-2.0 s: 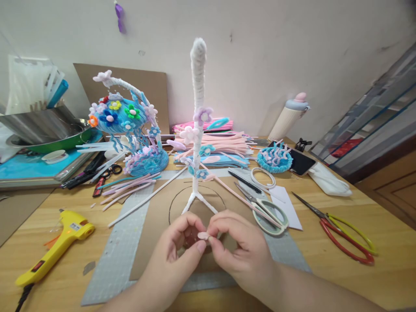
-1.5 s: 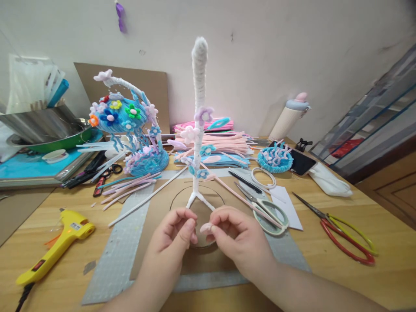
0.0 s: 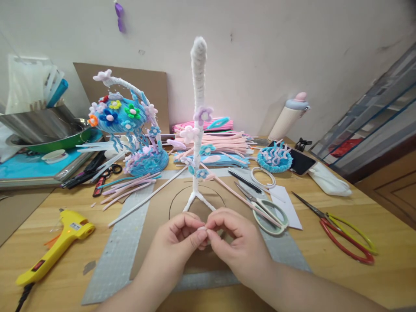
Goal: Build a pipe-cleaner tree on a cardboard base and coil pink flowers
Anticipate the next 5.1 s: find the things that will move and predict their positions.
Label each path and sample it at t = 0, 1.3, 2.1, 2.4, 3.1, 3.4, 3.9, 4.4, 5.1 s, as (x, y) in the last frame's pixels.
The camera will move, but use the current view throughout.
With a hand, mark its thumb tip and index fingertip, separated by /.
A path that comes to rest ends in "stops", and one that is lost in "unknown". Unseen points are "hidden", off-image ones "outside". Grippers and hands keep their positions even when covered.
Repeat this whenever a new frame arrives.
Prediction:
pink pipe-cleaner coil: (202, 230) (202, 230) (202, 229) (200, 229) (207, 221) (210, 220) (210, 231) (205, 222) (201, 224)
left hand: (212, 230)/(203, 232) (205, 227)/(199, 236) (204, 228)/(200, 238) (204, 225)/(199, 236) (207, 227)/(206, 214) (197, 221)/(198, 229) (204, 229)/(202, 221) (204, 221)/(200, 226) (91, 222)/(92, 216)
right hand: (210, 231)/(208, 236) (201, 229)/(204, 235) (203, 232)/(207, 247) (202, 228)/(204, 245) (207, 217)/(208, 232) (210, 215)/(211, 229) (211, 225)/(214, 243) (203, 226)/(205, 233) (201, 225)/(208, 236)

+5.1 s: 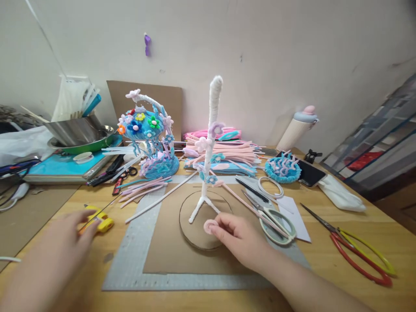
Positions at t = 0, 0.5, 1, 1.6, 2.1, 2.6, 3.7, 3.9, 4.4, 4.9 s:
pink pipe-cleaner coil: (210, 226) (209, 228) (209, 229) (209, 229) (209, 229) (209, 229) (210, 228) (210, 227) (213, 225) (209, 218)
thin dark wire: (99, 213) (77, 227) hidden (293, 121) hidden hidden hidden hidden hidden hidden
right hand: (211, 225)/(217, 237) (213, 224)/(212, 216) (223, 238)/(207, 234) (312, 131)/(299, 127) (223, 131)/(224, 129) unknown

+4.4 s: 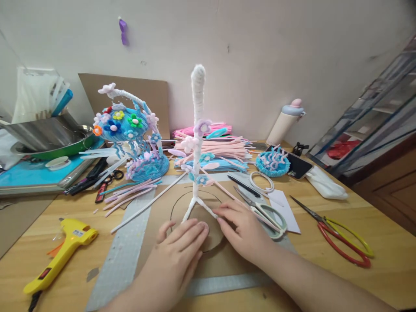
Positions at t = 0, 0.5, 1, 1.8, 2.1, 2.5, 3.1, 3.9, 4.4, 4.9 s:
pink pipe-cleaner coil: (205, 228) (201, 221) (197, 220) (196, 222) (199, 221) (196, 221) (197, 220) (199, 219) stops
left hand: (192, 246)/(211, 228) (194, 245)/(209, 222) (186, 232)/(176, 200) (194, 251)/(181, 205) (193, 247)/(178, 204) (185, 233)/(183, 208) (191, 239)/(197, 216) (191, 241)/(198, 215) (191, 241)/(197, 218) (193, 240)/(202, 216)
right hand: (221, 218)/(210, 213) (220, 224)/(210, 211) (209, 239)/(195, 220) (204, 242)/(193, 220) (212, 230)/(202, 207) (207, 241)/(193, 223) (209, 244)/(194, 222) (205, 249)/(198, 223) (210, 242)/(198, 222) (212, 238)/(204, 219)

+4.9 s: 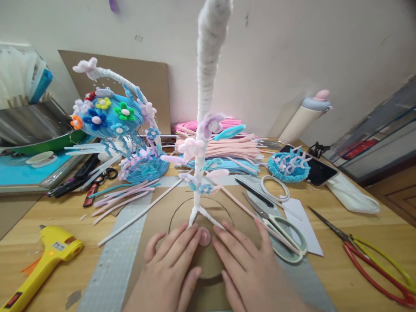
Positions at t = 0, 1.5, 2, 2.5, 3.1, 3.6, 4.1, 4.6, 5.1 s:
pink pipe-cleaner coil: (203, 237) (205, 239) (208, 245) (207, 260) (196, 288) (195, 306) (191, 292) (193, 287) (205, 299)
long pale pink pipe cleaner: (252, 216) (252, 216) (245, 208) (301, 169) (235, 251) (247, 273) (234, 268) (221, 282) (267, 253)
left hand: (195, 265)/(206, 236) (184, 248)/(195, 225) (201, 249)/(213, 235) (207, 256)/(210, 260) (185, 288)/(193, 309) (187, 295)/(199, 305) (187, 290)/(197, 303) (187, 286)/(199, 292) (192, 292)/(209, 309)
right hand: (218, 267)/(209, 239) (228, 238)/(216, 229) (250, 207)/(249, 211) (313, 183)/(302, 178) (271, 259)/(250, 248) (263, 261)/(239, 254) (268, 274)/(242, 265) (255, 291)/(229, 284) (229, 306)/(210, 305)

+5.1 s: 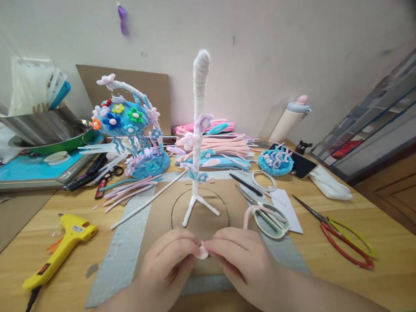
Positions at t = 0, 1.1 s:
left hand: (192, 250)/(204, 255) (193, 262)/(204, 260)
right hand: (219, 254)/(205, 253) (225, 259)/(218, 261)

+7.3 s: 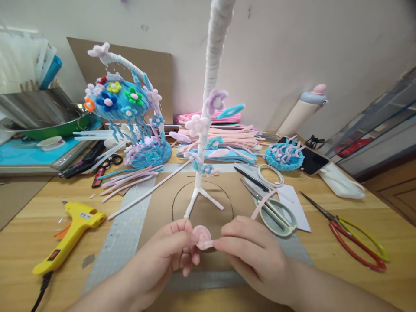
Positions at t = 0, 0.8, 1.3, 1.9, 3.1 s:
pink pipe-cleaner coil: (202, 237) (202, 239) (200, 235) (199, 234) (211, 258)
left hand: (202, 239)/(198, 244) (203, 238)/(198, 246) (201, 233)/(196, 243) (201, 232)/(200, 240) (211, 266)/(220, 253)
right hand: (229, 249)/(214, 247) (228, 254)/(208, 249) (224, 251)/(205, 241) (216, 250)/(202, 241) (224, 253)/(222, 262)

